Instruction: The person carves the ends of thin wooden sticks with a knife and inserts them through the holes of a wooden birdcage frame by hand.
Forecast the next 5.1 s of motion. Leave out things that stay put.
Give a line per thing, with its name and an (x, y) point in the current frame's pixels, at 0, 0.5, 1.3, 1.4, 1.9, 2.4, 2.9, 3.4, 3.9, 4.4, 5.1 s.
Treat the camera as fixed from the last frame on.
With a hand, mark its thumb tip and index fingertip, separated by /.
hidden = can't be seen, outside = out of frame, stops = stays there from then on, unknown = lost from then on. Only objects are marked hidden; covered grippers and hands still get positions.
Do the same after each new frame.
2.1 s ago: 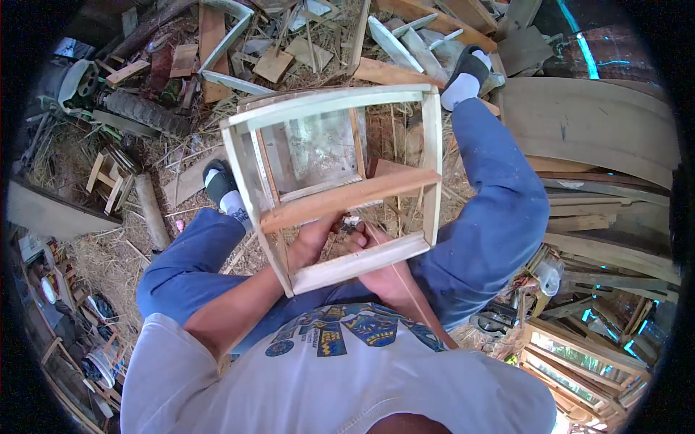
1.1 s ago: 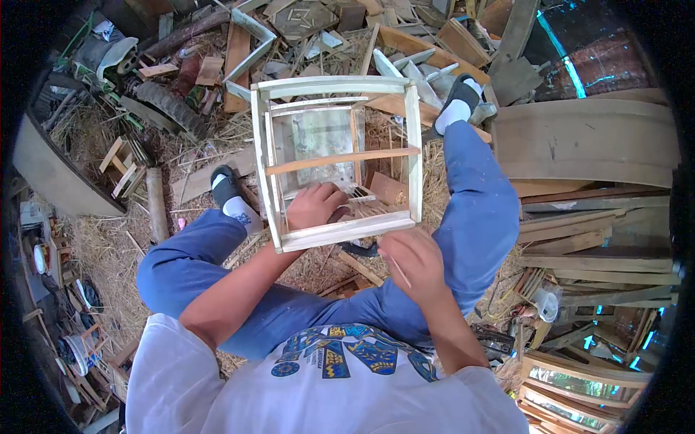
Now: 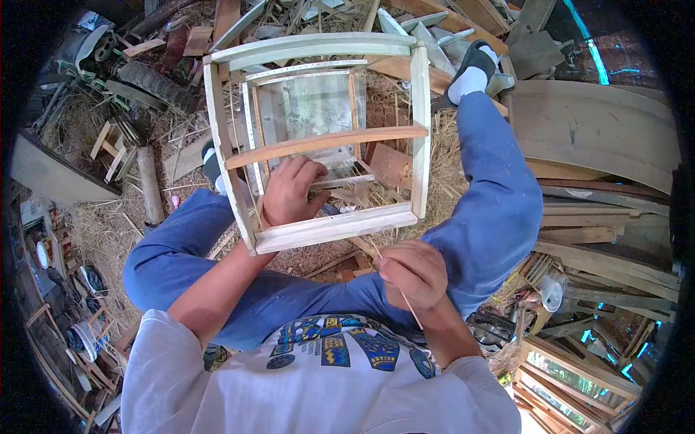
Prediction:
wooden birdcage frame: (320, 143) (320, 143) (319, 141) (320, 141) (313, 138) (312, 139) (320, 99) (314, 103) (333, 144) (312, 138) (303, 131)
thin wooden stick: (396, 282) (393, 281) (393, 282) (393, 283) (394, 283) (396, 281) (420, 261) (363, 192) (368, 209) hidden hidden
left hand: (322, 194)/(321, 174) (323, 193)/(321, 174) (331, 192)/(325, 177) (331, 192)/(325, 177) (334, 190)/(332, 176) (334, 191)/(335, 177) (334, 177)/(332, 168) (332, 116)/(329, 105) (315, 98)/(311, 87) (327, 105)/(323, 87) (301, 97)/(305, 62)
right hand: (374, 269)/(381, 265) (371, 265)/(375, 258) (373, 265)/(376, 260) (373, 265)/(375, 260) (379, 267)/(384, 265) (379, 269)/(384, 264) (408, 255)/(412, 251) (365, 210)/(357, 208) (380, 242)/(381, 234) (403, 183)/(411, 186) (419, 159)/(427, 160)

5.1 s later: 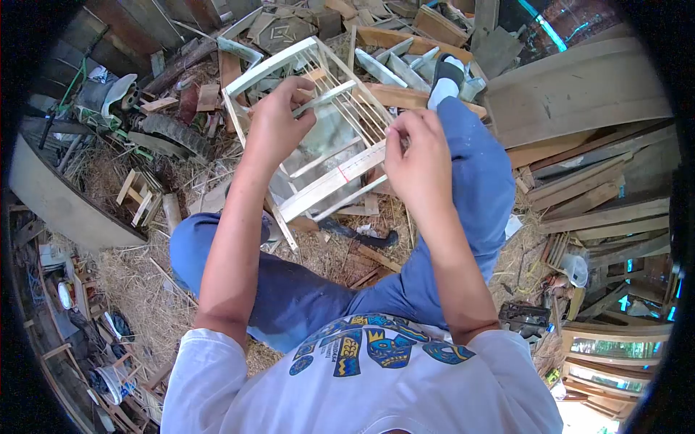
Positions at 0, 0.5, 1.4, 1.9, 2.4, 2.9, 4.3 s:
wooden birdcage frame: (313, 136) (319, 75) (319, 124) (331, 119) (330, 138) (329, 133) (344, 164)
left hand: (309, 112)/(307, 89) (322, 108)/(323, 95) (342, 183)/(337, 176) (341, 172)/(339, 162) (337, 184)/(340, 173) (335, 179)/(337, 168) (349, 194)/(349, 178)
right hand: (394, 132)/(400, 132) (369, 139)/(371, 139) (400, 180)/(401, 181) (410, 178)/(412, 181) (381, 229)/(381, 228) (384, 218)/(382, 215) (381, 244)/(380, 242)

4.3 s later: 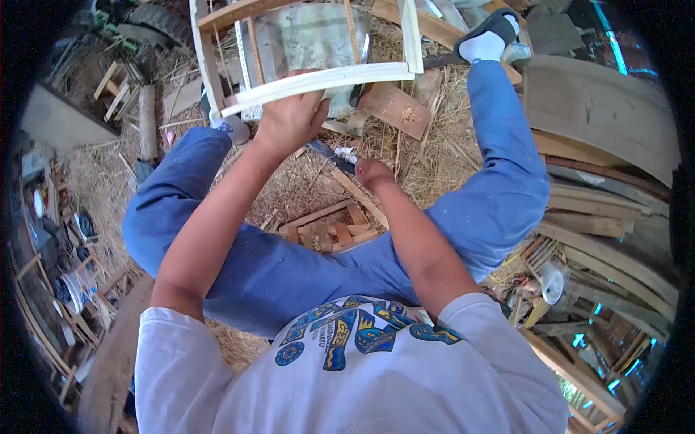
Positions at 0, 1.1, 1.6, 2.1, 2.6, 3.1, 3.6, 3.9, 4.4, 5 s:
wooden birdcage frame: (306, 43) (296, 87) (296, 87) (296, 87) (296, 87) (286, 43) (288, 35) (300, 27) (308, 28) (310, 30)
thin wooden stick: hidden hidden (320, 174) (352, 149) (371, 137) (408, 125) (414, 154) (399, 141) (401, 149) (403, 152)
left hand: (324, 101)/(329, 80) (297, 154)/(296, 147) (292, 148)/(289, 141) (305, 138)/(301, 128) (296, 161)/(288, 145) (302, 149)/(293, 134) (296, 136)/(307, 130) (295, 107)/(302, 105) (301, 93)/(305, 92) (307, 89)/(309, 86)
right hand: (359, 175)/(358, 172) (352, 193)/(352, 192) (340, 172)/(341, 168) (363, 150)/(358, 143) (374, 136)/(370, 126) (398, 126)/(396, 121) (361, 140)/(350, 125) (356, 125)/(345, 113) (351, 127)/(343, 111) (347, 127)/(345, 112)

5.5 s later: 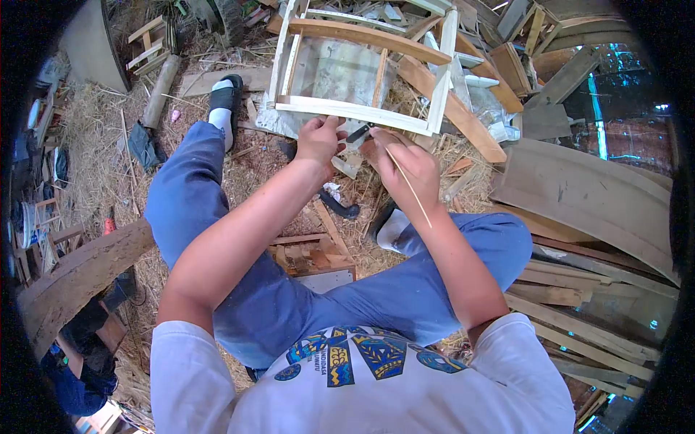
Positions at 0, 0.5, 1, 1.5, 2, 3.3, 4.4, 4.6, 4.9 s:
wooden birdcage frame: (361, 63) (361, 62) (361, 61) (360, 62) (361, 61) (361, 60) (343, 60) stops
thin wooden stick: (406, 181) (402, 181) (392, 190) (391, 183) (391, 182) (392, 158) hidden hidden hidden
left hand: (337, 114)/(337, 115) (337, 113)/(336, 114) (328, 109)/(335, 118) stops
right hand: (381, 150)/(377, 137) (375, 148)/(371, 135) (365, 152)/(360, 140) (364, 148)/(356, 136) (363, 147)/(357, 135) (352, 132)/(351, 121) (338, 114)/(342, 114) stops

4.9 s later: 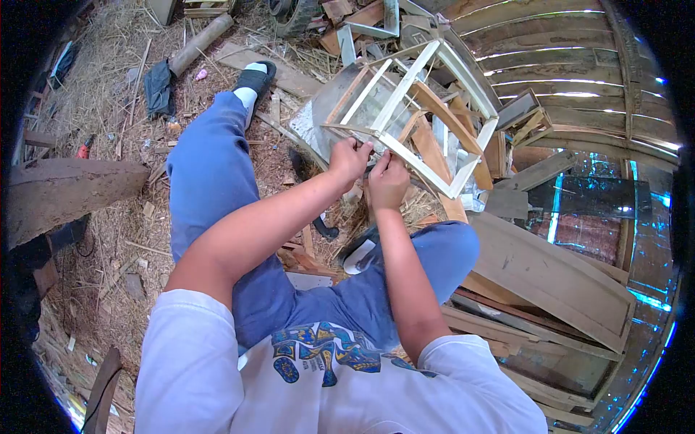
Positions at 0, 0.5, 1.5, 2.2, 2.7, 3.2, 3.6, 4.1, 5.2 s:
wooden birdcage frame: (408, 115) (409, 116) (410, 121) (410, 124) (406, 147) (401, 147) (397, 156) (393, 164) (401, 155)
left hand: (370, 143)/(367, 152) (371, 145)/(368, 153) (357, 138)/(359, 142) (362, 145)/(362, 155) (370, 148)/(361, 164) (364, 133)/(366, 153) (355, 144)/(360, 160) (354, 149)/(353, 159) (360, 148)/(356, 150)
right hand: (386, 154)/(384, 156) (384, 153)/(383, 154) (394, 159)/(388, 149) (391, 180)/(384, 173) (388, 160)/(387, 165) (393, 146)/(387, 162) (390, 157)/(371, 156) (390, 175)/(376, 171) (383, 159)/(367, 153)

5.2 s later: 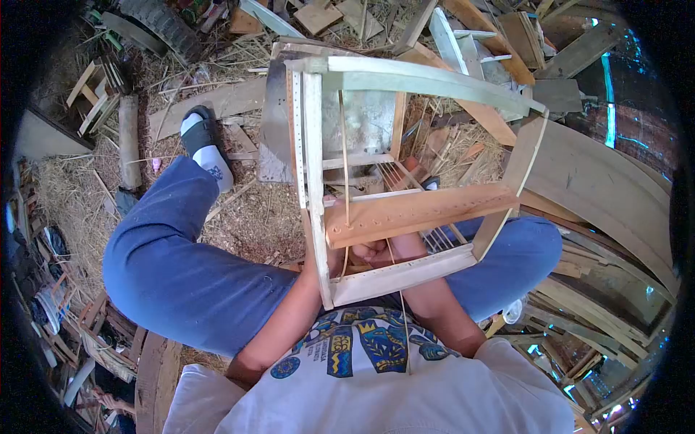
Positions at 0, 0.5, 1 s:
wooden birdcage frame: (402, 182) (394, 181) (384, 182)
left hand: (343, 208)/(340, 210) (352, 219)/(347, 203) (348, 209)/(350, 202)
right hand: (377, 215)/(355, 212) (385, 201)/(359, 210) (386, 205)/(355, 206)

